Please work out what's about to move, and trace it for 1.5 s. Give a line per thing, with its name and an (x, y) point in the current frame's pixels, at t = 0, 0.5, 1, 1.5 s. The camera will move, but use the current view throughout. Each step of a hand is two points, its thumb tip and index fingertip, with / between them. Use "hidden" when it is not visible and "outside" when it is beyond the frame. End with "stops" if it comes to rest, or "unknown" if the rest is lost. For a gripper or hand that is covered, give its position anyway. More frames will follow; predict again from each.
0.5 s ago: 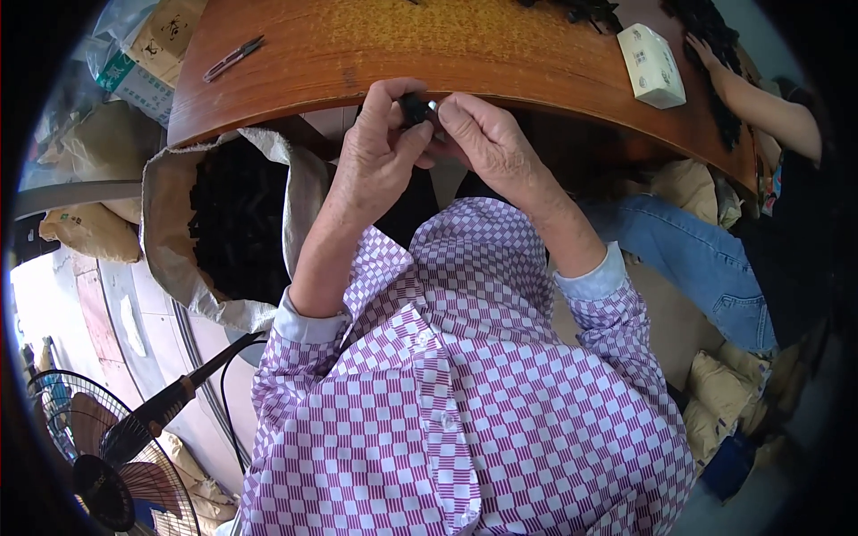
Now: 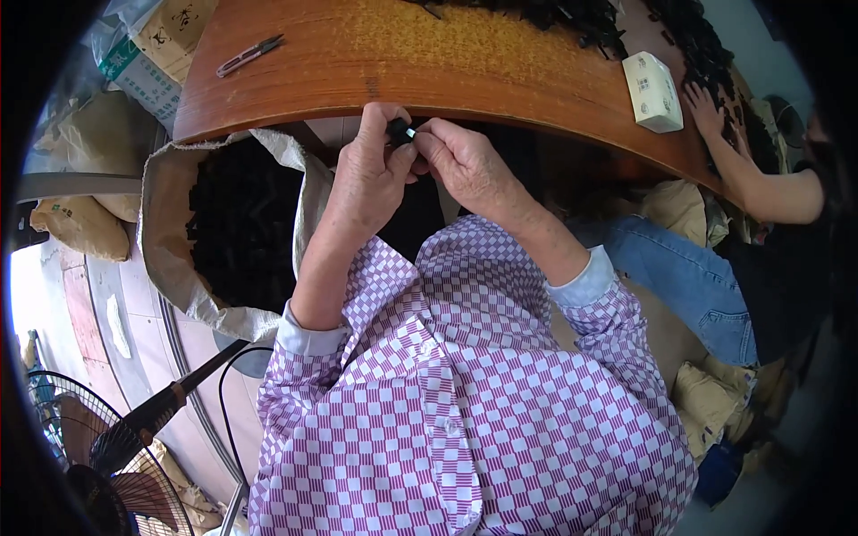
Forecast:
small black strap bundle: (398, 131) (262, 158) hidden hidden
small black strap bundle: hidden outside (408, 23) (452, 111)
left hand: (414, 147)/(405, 120) (270, 170)/(257, 147) (364, 80)/(356, 68) (444, 121)/(444, 103)
right hand: (416, 141)/(413, 150) (422, 32)/(440, 21) (431, 49)/(436, 43) (465, 150)/(462, 142)

